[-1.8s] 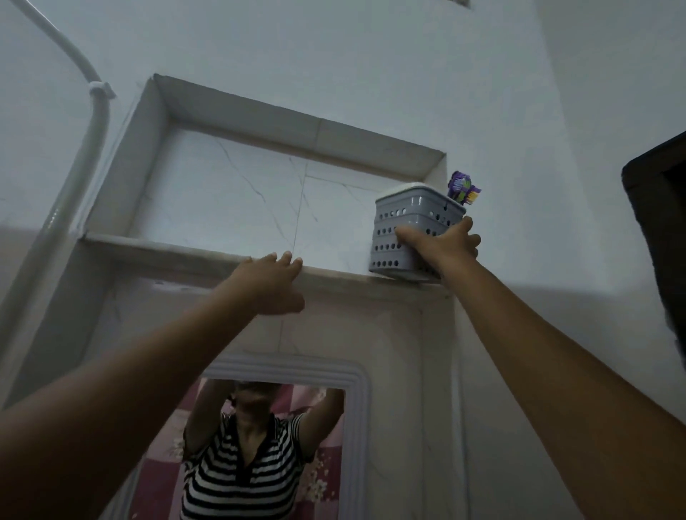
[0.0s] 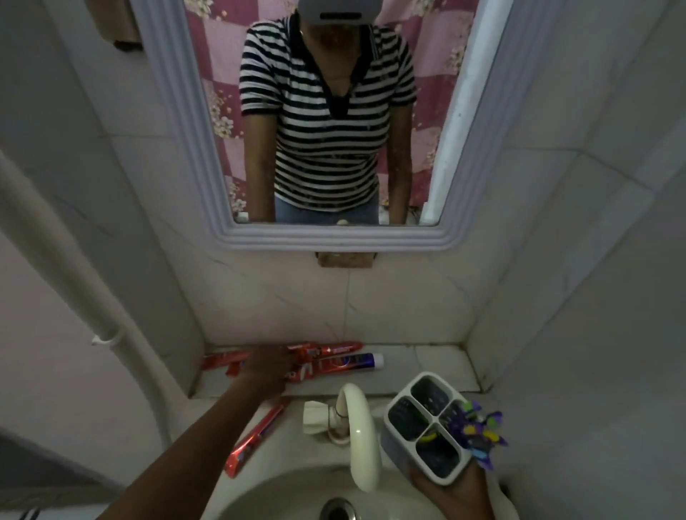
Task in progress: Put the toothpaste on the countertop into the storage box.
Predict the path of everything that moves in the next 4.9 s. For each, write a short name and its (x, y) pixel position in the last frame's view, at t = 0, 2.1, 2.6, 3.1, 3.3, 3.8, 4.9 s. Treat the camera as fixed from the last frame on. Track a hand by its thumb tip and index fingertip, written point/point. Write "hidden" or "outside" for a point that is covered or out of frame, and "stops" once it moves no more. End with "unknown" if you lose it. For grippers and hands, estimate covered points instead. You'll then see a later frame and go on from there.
flattened red toothpaste tube: (263, 366) (435, 396) (439, 398) (441, 397) (451, 395) (443, 397) (444, 393)
large red toothpaste tube with white cap: (338, 365) (355, 351) (402, 381) (406, 420) (408, 424) (404, 402) (402, 402)
red toothpaste tube: (255, 439) (255, 439) (255, 439) (255, 439) (255, 439) (258, 446) (449, 406)
left hand: (282, 383)/(292, 358) (374, 362)/(348, 349) (408, 354)/(417, 350) (423, 402)/(433, 402) (436, 407)/(438, 406) (268, 436)/(255, 422) (444, 384)/(441, 365)
right hand: (440, 410)/(412, 405) (405, 472)/(417, 452) (404, 470)/(419, 444) (404, 474)/(418, 447) (403, 471)/(420, 446) (404, 474)/(419, 448) (411, 477)/(425, 439)

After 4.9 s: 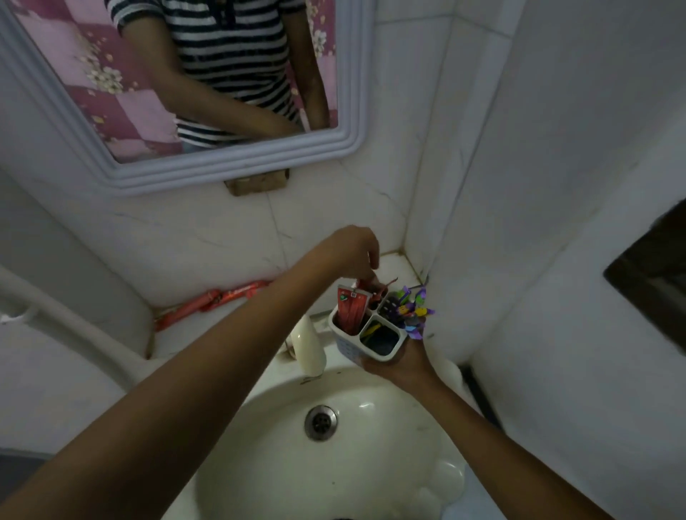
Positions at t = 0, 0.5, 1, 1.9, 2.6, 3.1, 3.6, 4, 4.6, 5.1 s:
red toothpaste tube: (370, 287) (365, 283) (360, 285) (354, 284) (348, 286) (355, 281) (362, 280) stops
small red toothpaste tube: (272, 286) (272, 286) (272, 286) (270, 254) (336, 310) hidden hidden hidden hidden hidden
small red toothpaste tube: (238, 293) (238, 293) (238, 293) (238, 293) (238, 293) (235, 293) (269, 250) (372, 328) (389, 336) (390, 335)
slim red toothpaste tube: (187, 309) (187, 309) (187, 309) (187, 309) (187, 309) (187, 309) (187, 309) (187, 309) (186, 309) (236, 309)
left hand: (376, 279)/(373, 265) (366, 287)/(370, 288) (273, 272)/(276, 264) (273, 246)/(267, 231) (348, 309)/(326, 304) (233, 307)/(229, 288) (268, 257)/(265, 250) (363, 319)/(368, 311) (181, 335)/(210, 295) (246, 305)/(241, 305)
right hand: (366, 365)/(373, 332) (362, 365)/(373, 326) (361, 366)/(375, 327) (357, 364)/(369, 326) (347, 364)/(357, 336) (359, 361)/(374, 327) (362, 360)/(375, 328) (366, 366)/(378, 331) (359, 362)/(378, 322) (363, 364)/(381, 325)

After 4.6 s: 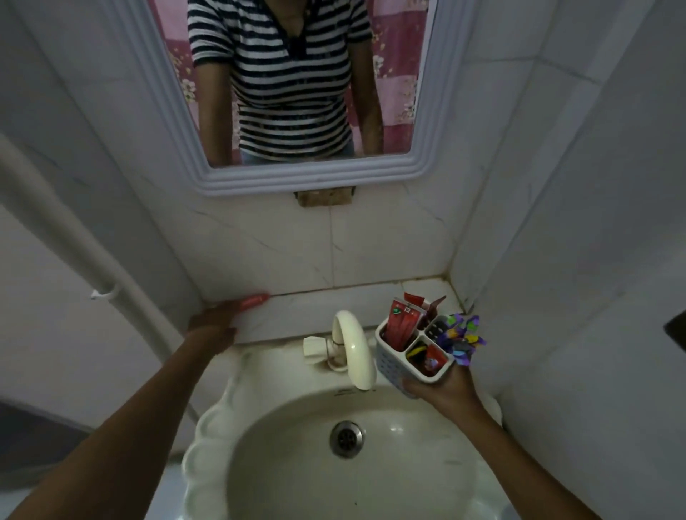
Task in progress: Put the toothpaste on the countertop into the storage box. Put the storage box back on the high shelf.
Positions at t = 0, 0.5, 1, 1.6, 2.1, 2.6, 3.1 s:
grey perforated storage box with toothbrushes: (415, 354) (414, 354) (413, 355) (418, 351) (566, 71) hidden hidden
flattened red toothpaste tube: (431, 311) (430, 309) (430, 308) (431, 307) outside hidden hidden
large red toothpaste tube with white cap: (402, 324) (400, 322) (401, 321) (403, 319) outside hidden hidden
small red toothpaste tube: (433, 360) (435, 361) (438, 359) (441, 357) outside hidden hidden
slim red toothpaste tube: (236, 307) (286, 315) (432, 349) (435, 366) outside hidden hidden
left hand: (230, 330)/(260, 296) (295, 310)/(289, 310) (418, 333)/(423, 322) (397, 316)/(400, 305) (480, 25)/outside unknown
right hand: (401, 382)/(420, 345) (403, 385)/(422, 349) (403, 385)/(422, 352) (405, 376)/(428, 340) (545, 73)/outside unknown

